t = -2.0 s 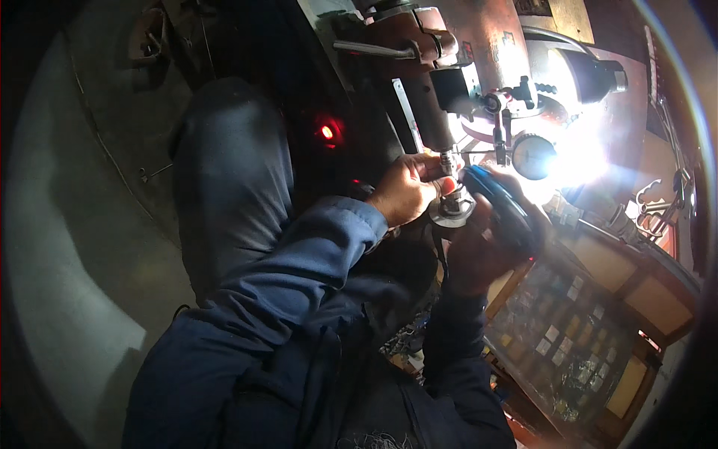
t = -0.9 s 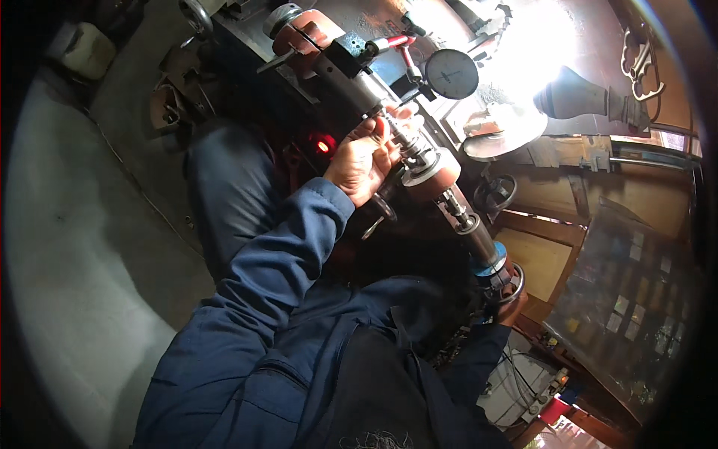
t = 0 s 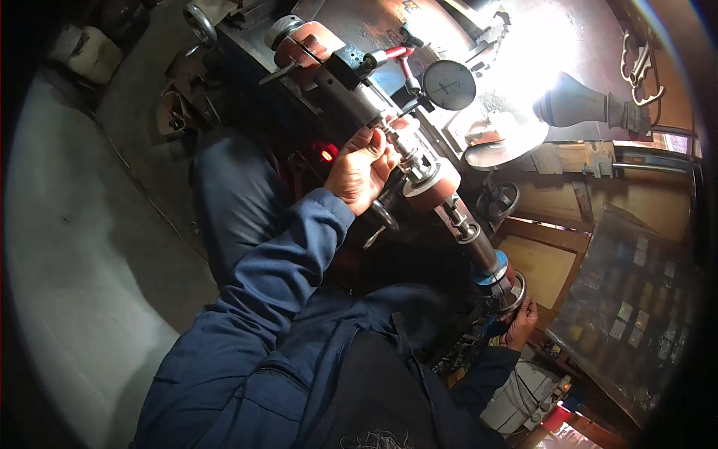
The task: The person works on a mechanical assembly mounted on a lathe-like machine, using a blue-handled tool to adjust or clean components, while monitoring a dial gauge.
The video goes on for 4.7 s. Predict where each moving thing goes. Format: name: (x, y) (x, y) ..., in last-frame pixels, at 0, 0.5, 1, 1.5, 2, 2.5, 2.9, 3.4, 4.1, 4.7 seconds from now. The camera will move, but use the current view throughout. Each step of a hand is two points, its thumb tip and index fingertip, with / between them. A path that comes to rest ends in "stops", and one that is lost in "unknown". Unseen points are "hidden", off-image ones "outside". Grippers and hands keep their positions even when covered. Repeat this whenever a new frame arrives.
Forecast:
blue-handled rotary tool: (501, 326) hidden hidden hidden hidden hidden hidden (489, 336) hidden hidden
left hand: (378, 131)/(389, 116) (374, 130)/(389, 117) (263, 100)/(284, 114) (303, 17)/(316, 11) (293, 27)/(289, 20) (290, 15)/(295, 15) (304, 7)/(312, 19) stops
right hand: (528, 296)/(519, 295) (506, 261)/(495, 261) (504, 289)/(493, 292) (520, 277)/(512, 272) (506, 302)/(502, 294) (502, 284)/(496, 278) (487, 306)/(485, 297) (521, 306)/(515, 299) (518, 276)/(508, 272) (506, 309)/(499, 311)

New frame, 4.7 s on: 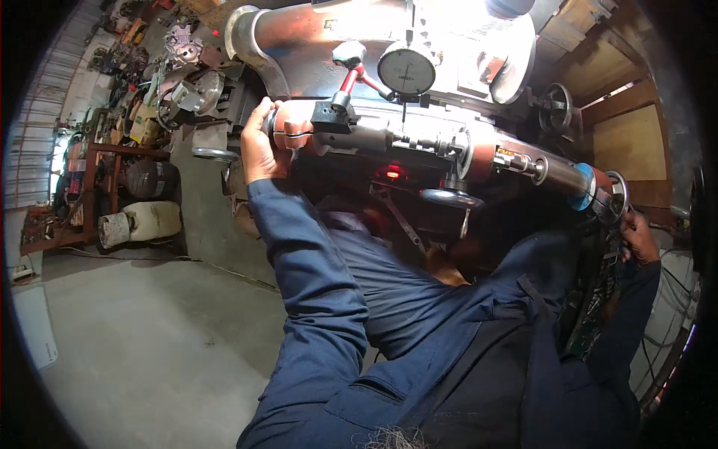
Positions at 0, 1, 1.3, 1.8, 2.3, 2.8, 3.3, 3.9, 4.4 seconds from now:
blue-handled rotary tool: hidden hidden hidden hidden (538, 152) (424, 142) (409, 139) (480, 158) (633, 261)
spoked metal spindle handwheel: (616, 198) (615, 200) (615, 199) (620, 201) (595, 205) (490, 219) hidden hidden (627, 198)
small steel camshaft workpiece: (421, 144) (423, 144) (422, 144) (423, 140) (435, 139) (445, 134) (443, 132) (451, 134) (436, 137)
left hand: (265, 98)/(280, 101) (406, 153)/(417, 147) (406, 149)/(412, 146) (412, 149)/(412, 146) (447, 137)/(446, 127) (454, 147)/(449, 140) (453, 143)/(451, 139) (455, 145)/(453, 130) (434, 140)/(435, 128)
right hand: (624, 213)/(619, 218) (600, 180)/(586, 176) (581, 179)/(565, 172) (619, 187)/(621, 179) (566, 185)/(591, 134) (418, 150)/(424, 109) (402, 148)/(417, 103) (475, 149)/(500, 82) (630, 212)/(629, 196)

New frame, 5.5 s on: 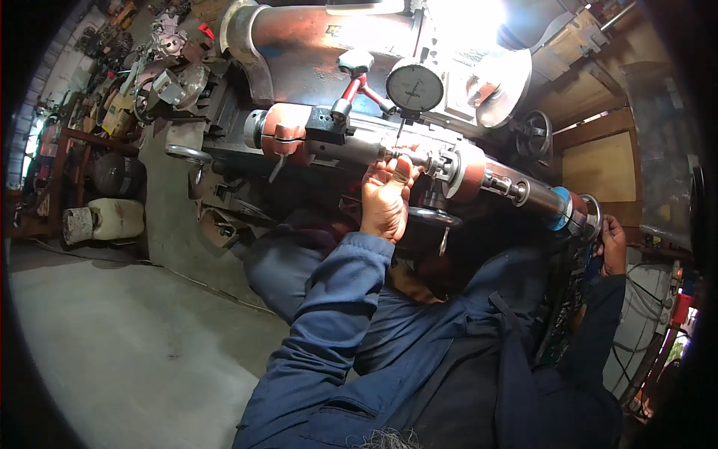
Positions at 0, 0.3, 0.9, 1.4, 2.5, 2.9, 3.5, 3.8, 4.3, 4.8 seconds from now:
blue-handled rotary tool: (593, 267) hidden hidden hidden hidden (584, 250) hidden hidden hidden hidden
left hand: (403, 160)/(402, 144) (401, 161)/(402, 142) (397, 159)/(402, 146) (396, 160)/(401, 140) (253, 101)/(271, 116) (272, 99)/(287, 109) (202, 134)/(223, 115) (221, 106)/(263, 94) (228, 112)/(253, 100) (293, 155)/(284, 154)
right hand: (605, 220)/(600, 220) (597, 201)/(593, 200) (565, 196)/(561, 199) (593, 235)/(588, 241) (587, 214)/(587, 211) (591, 266)/(599, 265) (217, 115)/(234, 95) (240, 130)/(259, 126) (226, 134)/(232, 106) (418, 181)/(425, 152)

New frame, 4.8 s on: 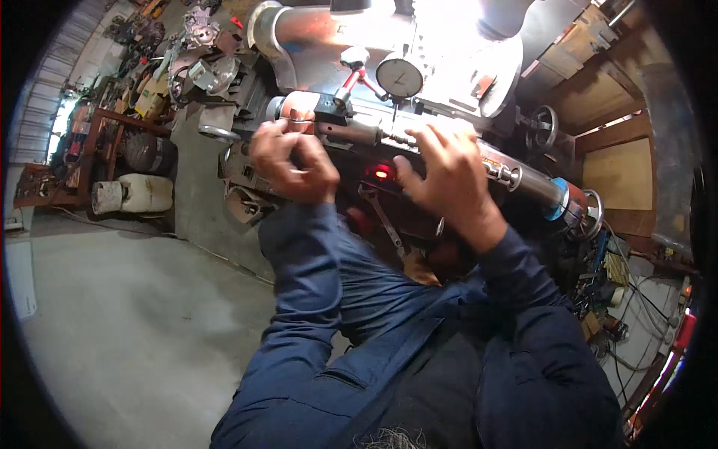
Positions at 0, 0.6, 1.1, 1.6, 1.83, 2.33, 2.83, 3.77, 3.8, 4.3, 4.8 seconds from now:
left hand: (301, 135)/(294, 134) (378, 139)/(371, 115) (360, 137)/(340, 114) (274, 93)/(284, 98) (266, 110)/(273, 90) (268, 92)/(282, 90) (248, 100)/(259, 96) (266, 69)/(297, 98) (273, 69)/(300, 100) (269, 98)/(283, 102) (380, 147)/(374, 121)
right hand: (407, 160)/(412, 134) (417, 153)/(420, 139) (414, 154)/(420, 142) (566, 161)/(571, 138) (610, 193)/(605, 186) (588, 223)/(585, 219) (599, 235)/(594, 228) (586, 234)/(585, 224) (586, 237)/(585, 228) (518, 164)/(513, 130) (414, 151)/(423, 133)

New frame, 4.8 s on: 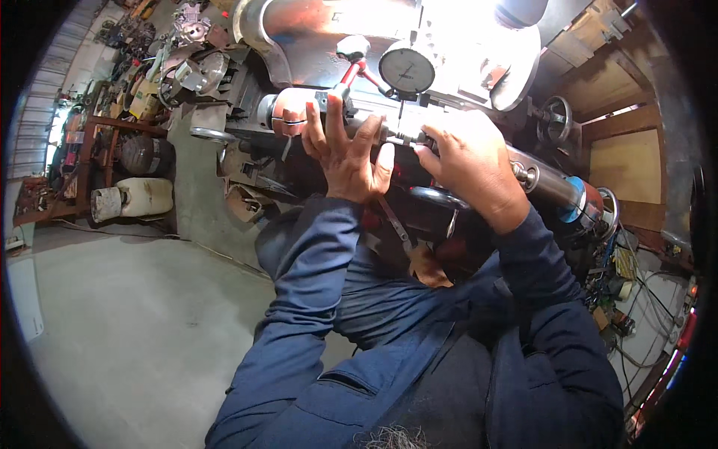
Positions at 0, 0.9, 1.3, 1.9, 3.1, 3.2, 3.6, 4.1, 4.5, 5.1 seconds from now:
left hand: (387, 144)/(380, 117) (262, 97)/(270, 96) (259, 106)/(258, 93) (237, 97)/(251, 94) (267, 92)/(287, 95) (275, 99)/(277, 98) (386, 147)/(390, 124) (380, 130)/(363, 108) (253, 93)/(268, 95) (258, 96)/(262, 92)
right hand: (425, 149)/(435, 129) (515, 173)/(531, 122) (619, 208)/(615, 198) (602, 237)/(599, 231) (564, 155)/(566, 134) (467, 155)/(476, 119) (422, 151)/(427, 133) (424, 152)/(429, 133) (539, 162)/(553, 121) (602, 219)/(598, 211)

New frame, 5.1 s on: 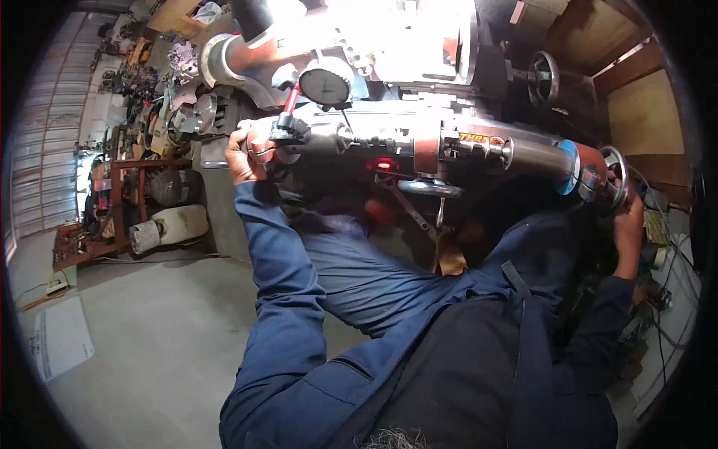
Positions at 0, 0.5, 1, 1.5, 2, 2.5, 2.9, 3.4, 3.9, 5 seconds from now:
spoked metal spindle handwheel: (613, 180) (605, 198) (603, 204) (603, 191) (614, 175) (630, 171) (625, 173) (619, 178) (604, 188) (604, 188)
knurled tailstock knob: (245, 139) (250, 125) (250, 130) (250, 133) (250, 136) (258, 134) (255, 138) (255, 137) (247, 144) (260, 133)
small steel camshaft workpiece: (374, 143) (359, 142) (363, 142) (362, 141) (378, 138) (378, 138) (378, 138) (378, 138) (371, 139) (369, 144)
left hand: (244, 127)/(248, 122) (325, 140)/(326, 131) (335, 143)/(336, 141) (340, 148)/(338, 138) (224, 120)/(240, 113) (248, 118)/(259, 115) (238, 111)/(258, 118) (250, 125)/(268, 121) (347, 145)/(333, 121) (254, 115)/(271, 113)
right hand: (619, 184)/(615, 175) (589, 210)/(613, 199) (586, 221)/(608, 214) (589, 204)/(606, 190) (627, 207)/(622, 194) (625, 180)/(622, 169) (638, 183)/(631, 182) (566, 81)/(562, 68) (396, 146)/(398, 124) (414, 147)/(409, 100)

